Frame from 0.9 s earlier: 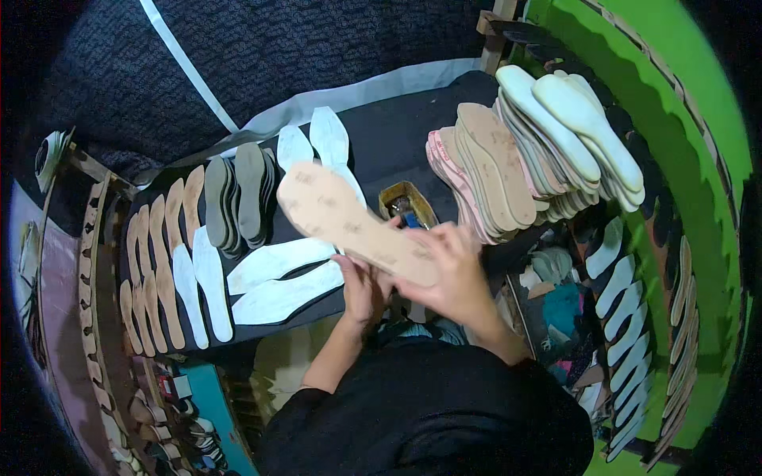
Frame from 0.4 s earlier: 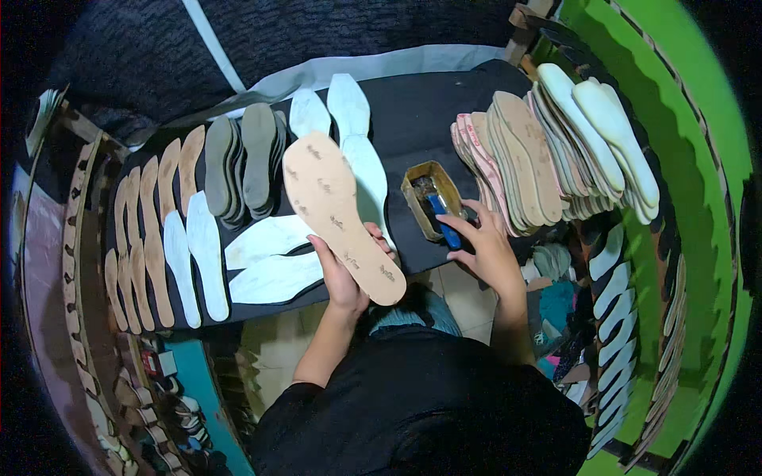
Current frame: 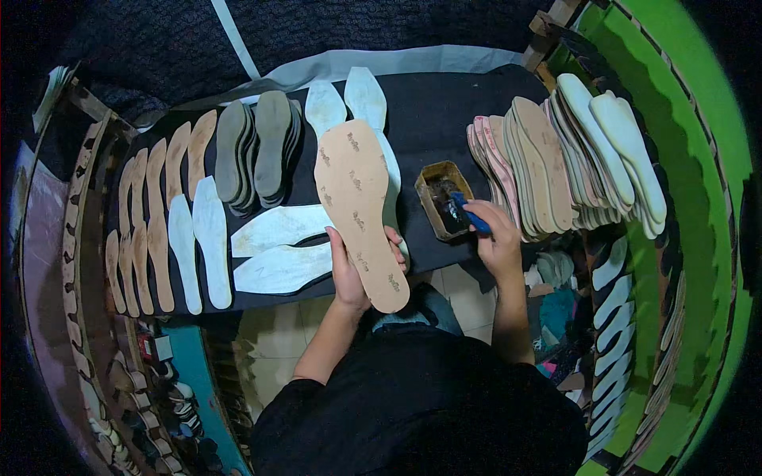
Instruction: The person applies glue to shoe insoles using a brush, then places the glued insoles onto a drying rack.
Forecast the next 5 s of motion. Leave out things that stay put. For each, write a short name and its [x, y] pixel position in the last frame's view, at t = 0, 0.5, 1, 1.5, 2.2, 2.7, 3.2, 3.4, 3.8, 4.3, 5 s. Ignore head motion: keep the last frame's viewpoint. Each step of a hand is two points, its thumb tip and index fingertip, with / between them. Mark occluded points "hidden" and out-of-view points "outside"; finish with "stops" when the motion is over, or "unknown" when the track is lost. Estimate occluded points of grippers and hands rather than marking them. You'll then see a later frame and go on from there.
tan insole with printed logos: [361, 217] [375, 217] [396, 219] [395, 217] [392, 213] [382, 209] [398, 215] [403, 221] [411, 222] [382, 212] [342, 211]
blue-handled glue brush: [467, 212] [490, 206] [423, 259] [442, 258] [467, 197] [455, 243] [444, 225] [472, 183] [498, 211] [434, 256] [429, 295]
left hand: [321, 226]/[394, 239] [337, 221]/[401, 234] [354, 223]/[402, 221] [351, 220]/[399, 221] [353, 216]/[394, 214] [348, 215]/[387, 206] [363, 220]/[386, 201] [369, 223]/[388, 201] [380, 228]/[396, 205] [338, 218]/[359, 195] [313, 221]/[351, 203]
right hand: [483, 225]/[469, 206] [505, 223]/[500, 201] [445, 289]/[435, 275] [459, 280]/[447, 265] [480, 229]/[472, 202] [473, 261]/[460, 244] [466, 271]/[449, 238] [485, 226]/[471, 190] [504, 264]/[504, 223] [447, 277]/[438, 267] [443, 302]/[431, 295]

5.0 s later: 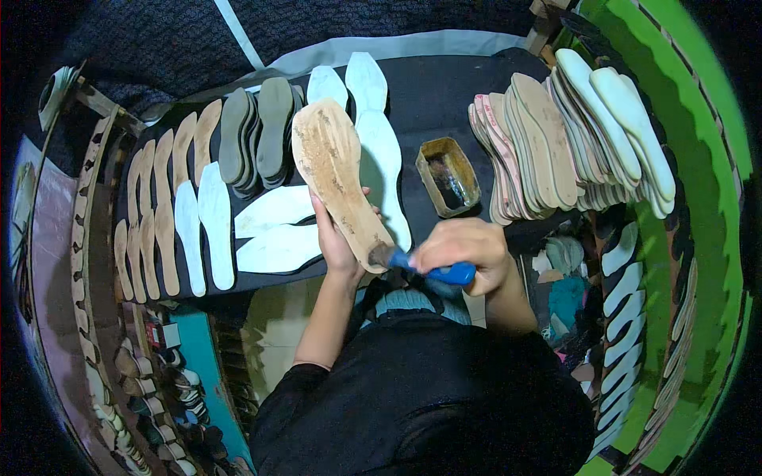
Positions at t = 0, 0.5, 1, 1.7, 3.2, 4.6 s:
tan insole with printed logos: [341, 188] [339, 191] [325, 195] [319, 197] [657, 269] [704, 286]
blue-handled glue brush: [421, 264] [415, 240] [397, 245] [423, 267] [459, 192] [459, 192]
left hand: [311, 198]/[350, 180] [308, 203]/[347, 181] [295, 209]/[337, 187] [294, 210]/[328, 189] [608, 246]/[616, 243] [606, 288]/[607, 287]
right hand: [436, 273]/[424, 265] [435, 255]/[422, 238] [410, 266]/[404, 244] [443, 275]/[429, 263] [598, 326]/[636, 311] [676, 274]/[691, 289]

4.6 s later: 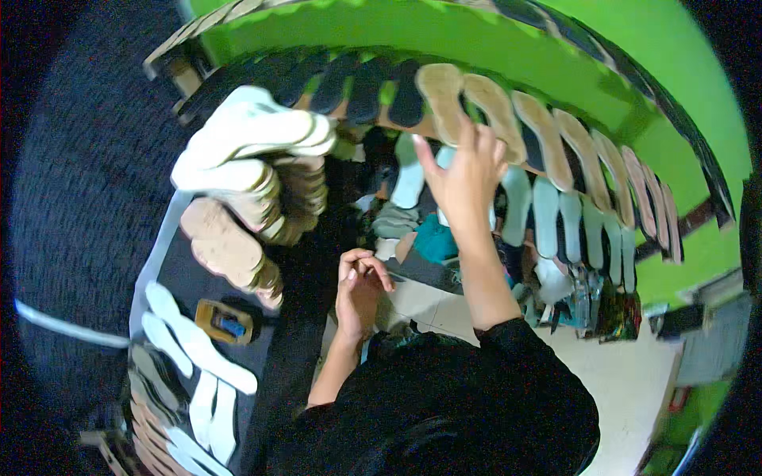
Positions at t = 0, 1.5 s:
tan insole with printed logos: [446, 105] [314, 162]
tan insole with printed logos: [226, 242] [175, 267]
left hand: [352, 269]/[369, 254] [203, 377]/[208, 359]
right hand: [420, 142]/[462, 118] [214, 287]/[200, 249]

